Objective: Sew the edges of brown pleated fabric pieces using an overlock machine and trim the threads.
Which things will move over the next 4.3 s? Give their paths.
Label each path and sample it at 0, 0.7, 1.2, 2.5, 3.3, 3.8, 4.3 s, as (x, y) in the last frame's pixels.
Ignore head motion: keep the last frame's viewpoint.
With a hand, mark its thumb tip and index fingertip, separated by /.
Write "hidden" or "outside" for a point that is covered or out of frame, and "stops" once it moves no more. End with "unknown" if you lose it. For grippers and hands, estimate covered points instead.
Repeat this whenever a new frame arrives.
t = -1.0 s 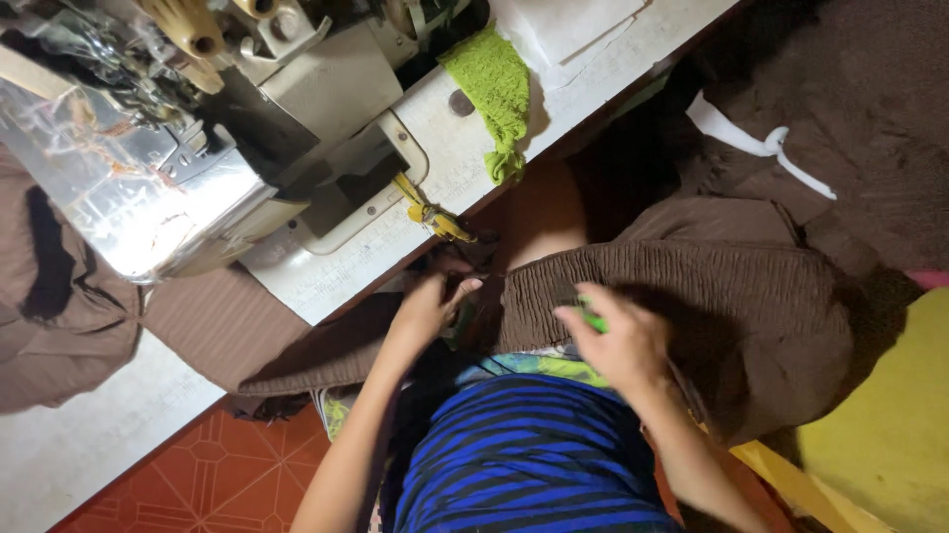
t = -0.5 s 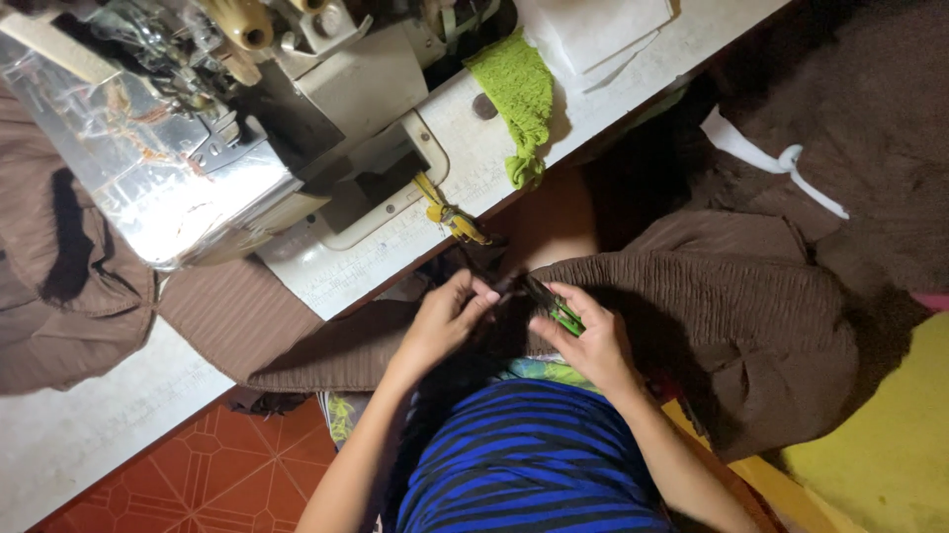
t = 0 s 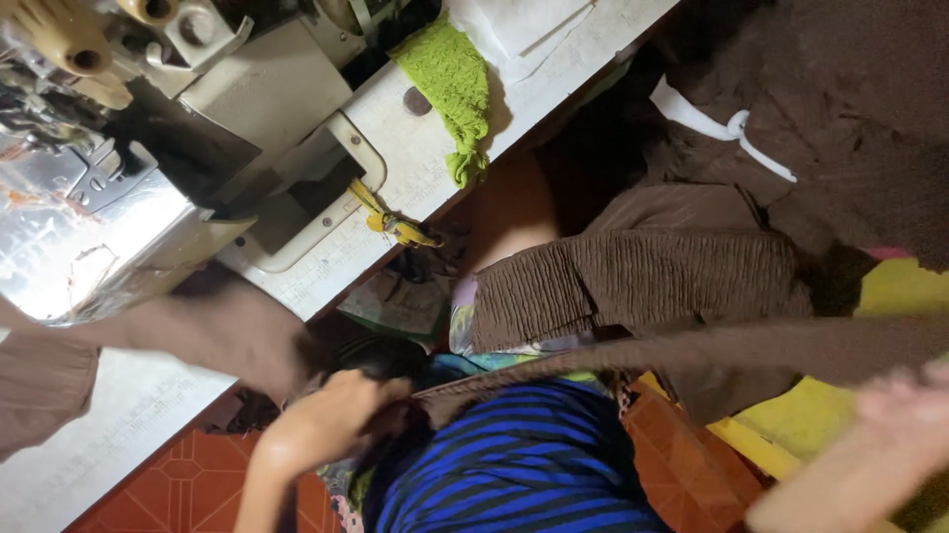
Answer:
green thread snips: (602, 293) (725, 285) (501, 282) (919, 308) (487, 289) (571, 334) outside
brown pleated fabric piece: (697, 348) (619, 279) (650, 268) (650, 268) hidden hidden hidden
brown pleated fabric piece: (215, 329) (287, 378) (280, 373) (664, 333) (642, 267) stops
brown pleated fabric piece: hidden hidden (41, 444) (143, 423) (230, 376) (266, 370) (673, 339)
brown pleated fabric piece: hidden hidden hidden hidden outside outside (161, 365)
left hand: (393, 421)/(399, 409) (433, 289)/(437, 285) (439, 290)/(448, 291) (421, 366)/(419, 369) (444, 287)/(443, 292) (514, 347)/(512, 265) (402, 372)/(372, 387)
right hand: (837, 274)/(835, 288) (721, 272)/(707, 257) (496, 289)/(510, 279) (873, 274)/(889, 281) (478, 301)/(501, 290) (520, 333)/(524, 333) (897, 269)/(926, 293)

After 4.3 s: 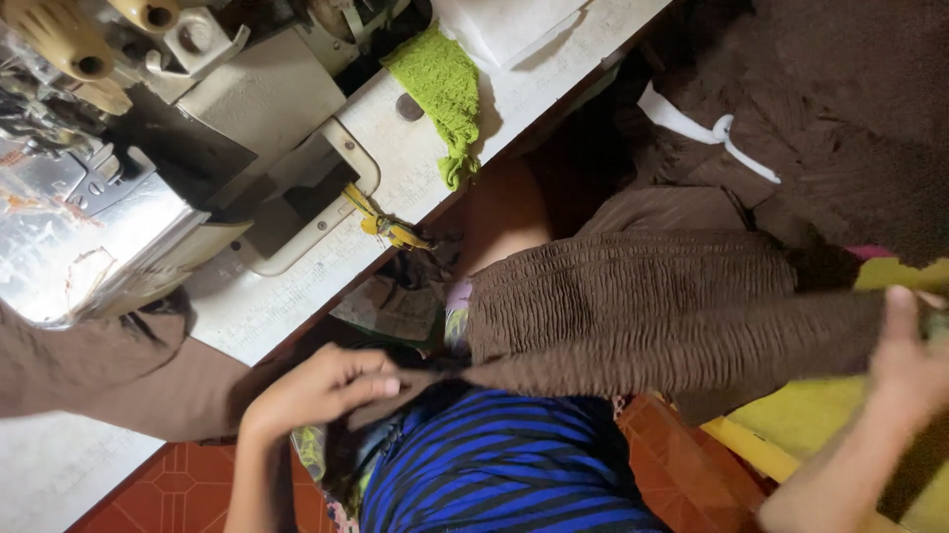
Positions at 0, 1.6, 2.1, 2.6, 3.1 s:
green thread snips: (936, 318) (898, 298) (609, 311) (512, 303) (542, 316)
brown pleated fabric piece: (667, 348) (625, 270) hidden hidden hidden
brown pleated fabric piece: (163, 382) (671, 332) (643, 282) stops
brown pleated fabric piece: hidden (224, 395) (277, 363) (270, 366) (285, 363)
left hand: (401, 384)/(371, 401) (401, 354)/(399, 361) (428, 301)/(420, 322) (432, 305)/(418, 328) (439, 303)/(451, 313)
right hand: (882, 275)/(911, 299) (832, 269)/(858, 279) (579, 301)/(606, 283) (500, 316)/(526, 302) (489, 343)/(508, 275)

